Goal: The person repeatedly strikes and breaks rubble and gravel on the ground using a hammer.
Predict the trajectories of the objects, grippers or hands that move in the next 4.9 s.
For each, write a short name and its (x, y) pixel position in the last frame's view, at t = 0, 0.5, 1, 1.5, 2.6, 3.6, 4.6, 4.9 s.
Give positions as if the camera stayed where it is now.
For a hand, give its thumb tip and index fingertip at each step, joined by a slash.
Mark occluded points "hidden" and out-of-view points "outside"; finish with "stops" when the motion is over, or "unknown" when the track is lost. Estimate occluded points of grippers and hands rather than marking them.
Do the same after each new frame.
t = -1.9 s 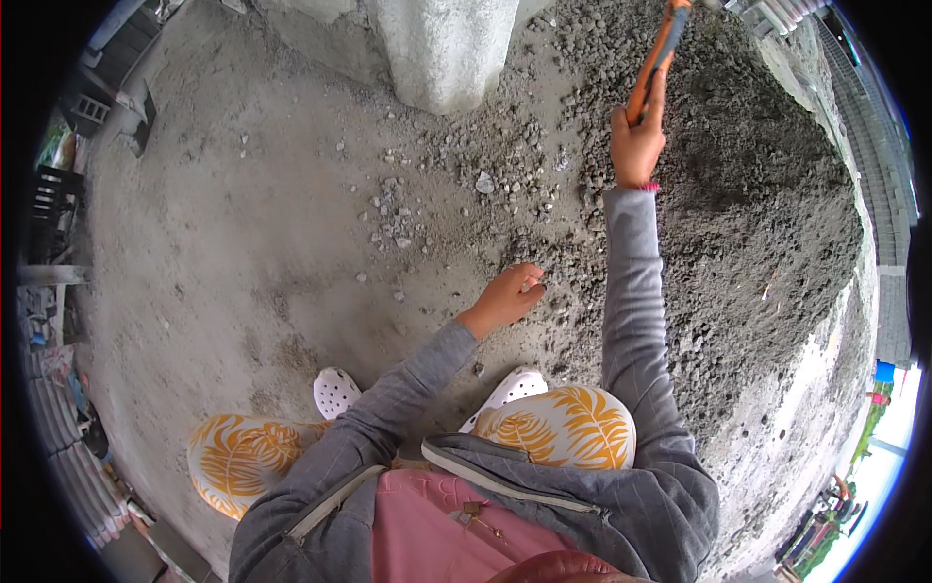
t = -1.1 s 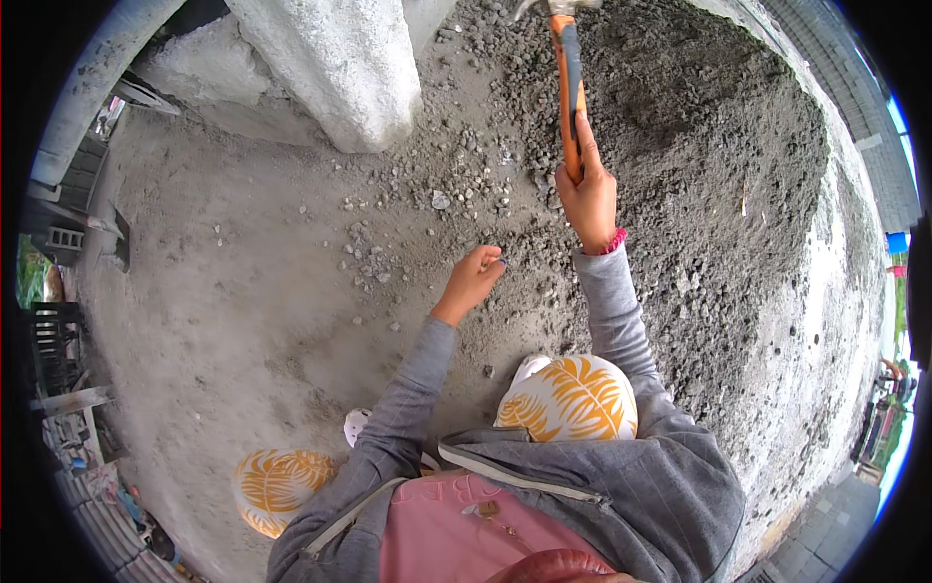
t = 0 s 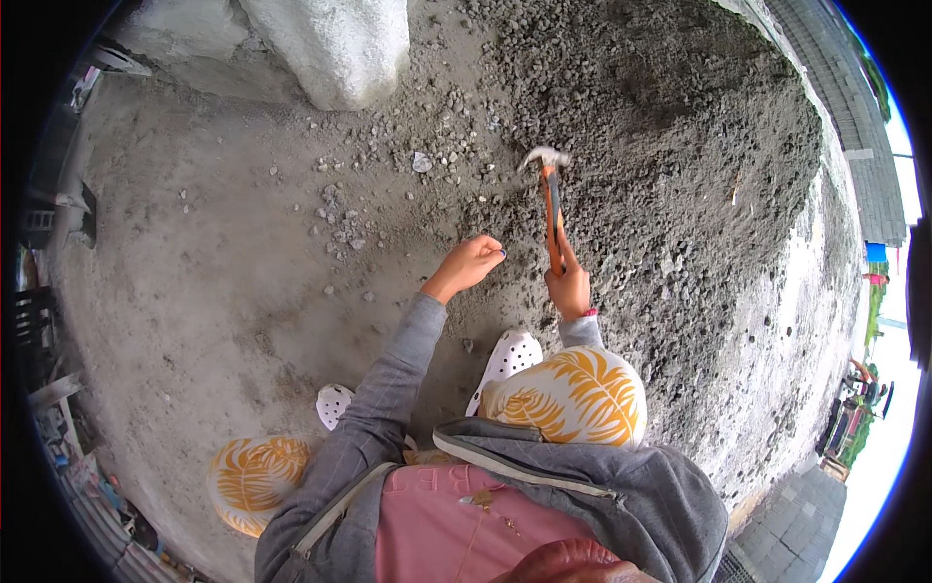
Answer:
orange-handled claw hammer: (552, 208) (574, 230) (679, 101) (558, 152) (636, 101) (546, 183) (597, 70) (501, 159)
left hand: (503, 252)/(498, 250) (516, 267)/(511, 262) (521, 276)/(516, 269) (510, 277)/(504, 269) (519, 274)/(515, 269) (496, 255)/(492, 249) (494, 252)/(489, 247) (486, 259)/(481, 254)
right hand: (559, 270)/(568, 229) (567, 288)/(585, 253) (628, 166)/(671, 136) (563, 200)/(574, 154) (596, 162)/(619, 127) (545, 223)/(543, 206) (560, 129)/(552, 107) (501, 183)/(496, 198)

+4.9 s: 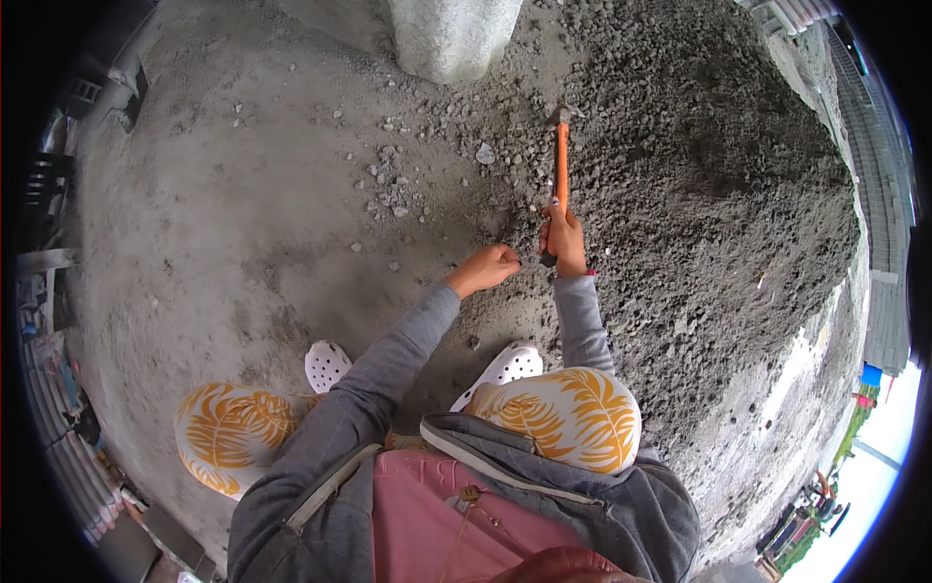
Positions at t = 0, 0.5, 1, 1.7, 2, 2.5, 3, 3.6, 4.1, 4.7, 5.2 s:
orange-handled claw hammer: (562, 175) (569, 112) (583, 131) (679, 103) (614, 143) (562, 184) (546, 206) (538, 217) (561, 240) (554, 226) (479, 140)
left hand: (517, 265)/(512, 259) (502, 191)/(513, 207) outside outside (329, 364)/(357, 393) (513, 228)/(501, 213) (537, 301)/(526, 286) (528, 293)/(523, 284) (527, 291)/(531, 282) (527, 288)/(526, 280) (454, 230)/(515, 220)
right hand: (556, 198)/(546, 210) (564, 153)/(547, 163) (572, 178)/(563, 187) (650, 139)/(644, 135) (605, 187)/(600, 193) (557, 215)/(562, 221) (547, 243)/(553, 247) (540, 253)/(546, 253) (552, 272)/(558, 274) (546, 263)/(554, 262) (477, 211)/(482, 204)

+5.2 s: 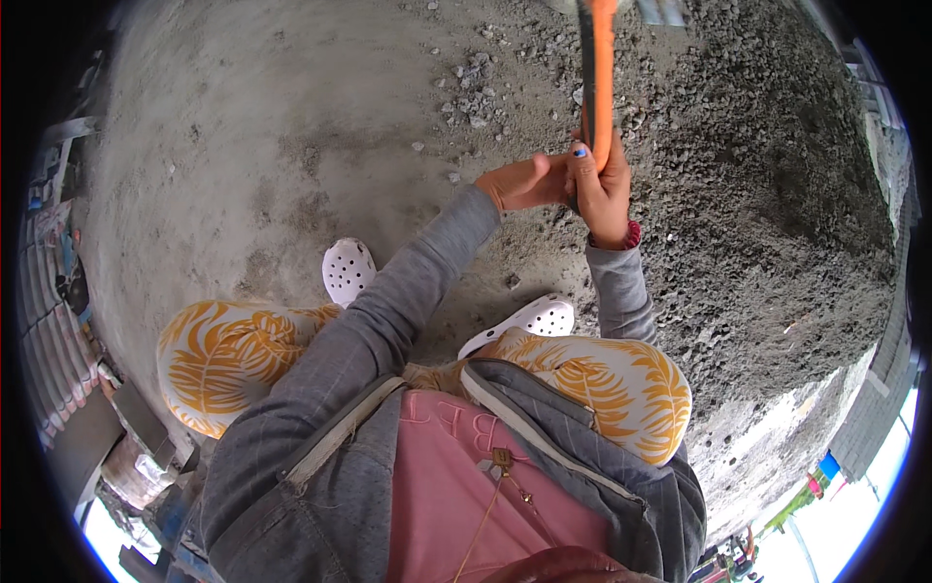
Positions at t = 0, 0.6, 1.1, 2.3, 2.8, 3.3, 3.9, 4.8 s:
orange-handled claw hammer: (599, 80) (578, 89) (516, 83) (528, 182) (522, 181) (547, 237) (529, 221) (519, 244)
left hand: (544, 160)/(600, 173) (559, 145)/(592, 153) (517, 144)/(556, 150) (541, 223)/(570, 229) (531, 218)/(563, 226) (578, 281)/(589, 275) (583, 261)/(584, 280) (580, 275)/(574, 299)
right hand: (574, 149)/(577, 144) (563, 145)/(573, 138) (521, 146)/(533, 132) (546, 231)/(554, 222) (534, 223)/(541, 216) (558, 277)/(557, 257) (553, 264)/(560, 256) (549, 278)/(556, 259)

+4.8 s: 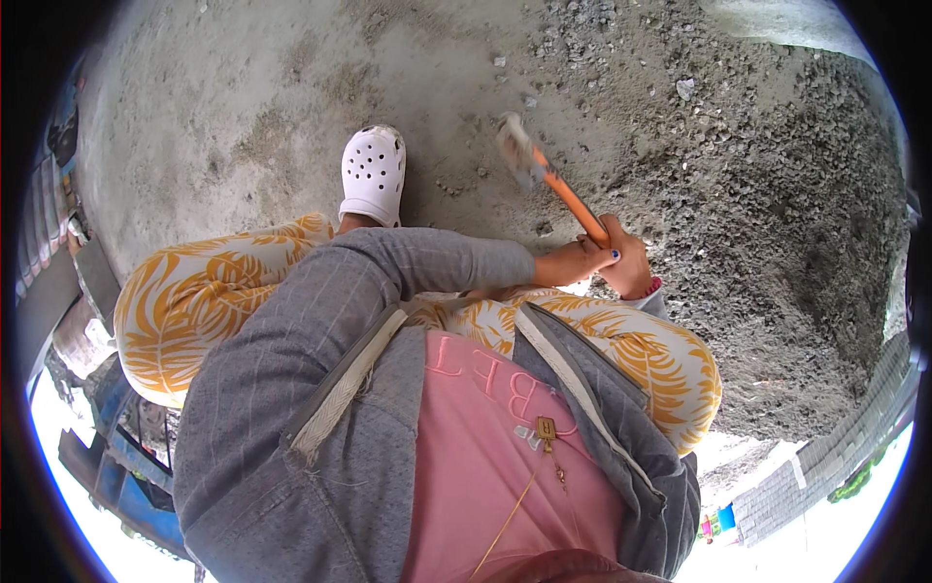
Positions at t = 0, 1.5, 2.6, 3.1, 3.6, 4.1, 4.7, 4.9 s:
orange-handled claw hammer: (565, 195) (606, 122) (785, 142) (765, 150) (721, 153) (685, 168) (691, 186) (786, 216)
left hand: (614, 251)/(595, 270) (615, 174)/(598, 193) (720, 178)/(722, 168) outside outside (658, 227)/(677, 189) (774, 233)/(791, 185) (791, 140)/(776, 103)
right hand: (584, 241)/(596, 225) (598, 161)/(602, 167) (742, 149)/(739, 154) (737, 159)/(728, 163) (699, 171)/(689, 178) (656, 201)/(662, 197) (669, 212)/(673, 201) (764, 254)/(765, 244)

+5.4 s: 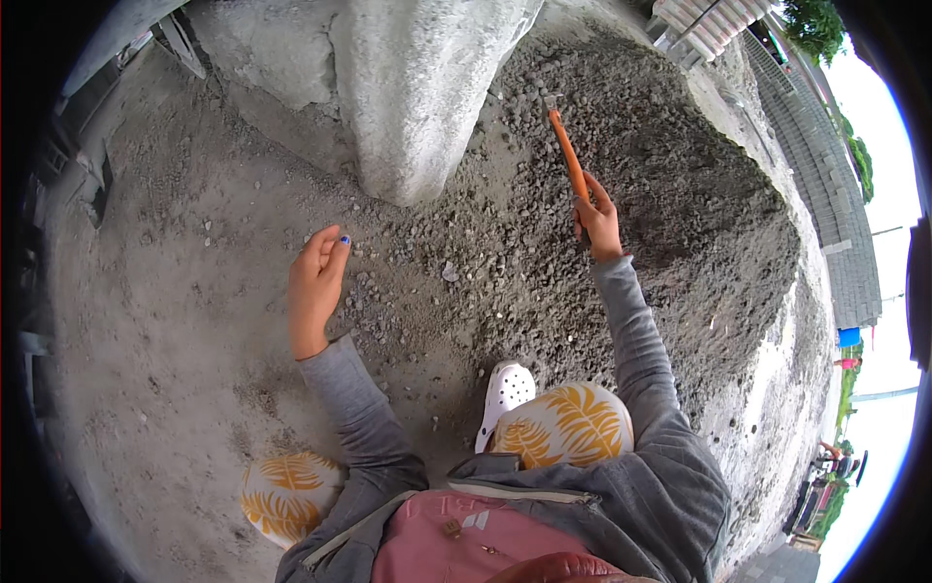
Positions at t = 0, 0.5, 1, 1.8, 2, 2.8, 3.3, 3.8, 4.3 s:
orange-handled claw hammer: (569, 157) (553, 74) (551, 98) (558, 74) (503, 99) (546, 99) (532, 133) (491, 114) (510, 204)
left hand: (351, 240)/(341, 227) (429, 303)/(408, 272) (451, 309)/(446, 288) (449, 306)/(450, 296) (434, 312)/(433, 301) (450, 290)/(449, 278) (434, 302)/(432, 290) (434, 269)/(438, 265) (574, 164)/(567, 171)
right hand: (580, 199)/(586, 173) (551, 79)/(559, 83) (559, 98)/(557, 98) (530, 93)/(536, 87) (500, 125)/(506, 107) (547, 99)/(553, 111) (538, 130)/(550, 130) (481, 142)/(489, 135) (505, 254)/(514, 223)

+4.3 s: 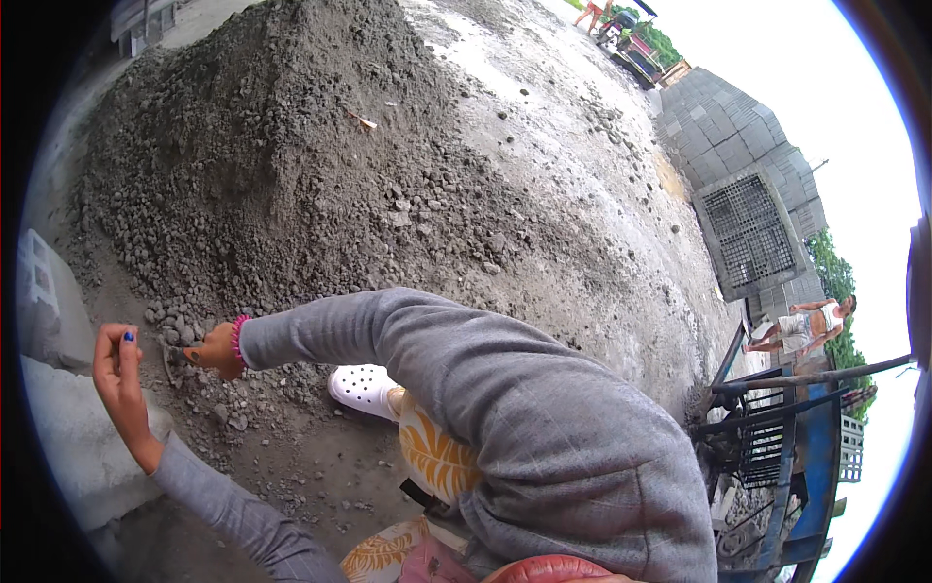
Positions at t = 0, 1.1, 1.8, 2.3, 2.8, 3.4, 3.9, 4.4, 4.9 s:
orange-handled claw hammer: (182, 356) (259, 407) (274, 374) (277, 383) (286, 388) (288, 390) (290, 382) (288, 384) (301, 374)
left hand: (130, 333)/(137, 339) (268, 357)/(280, 355) (293, 348)/(301, 370) (291, 360)/(299, 382) (300, 362)/(308, 385) (300, 363)/(309, 387) (303, 367)/(308, 381) (304, 361)/(308, 378) (314, 342)/(314, 352)
right hand: (227, 373)/(201, 353) (279, 406)/(264, 400) (729, 82)/(720, 85) unknown

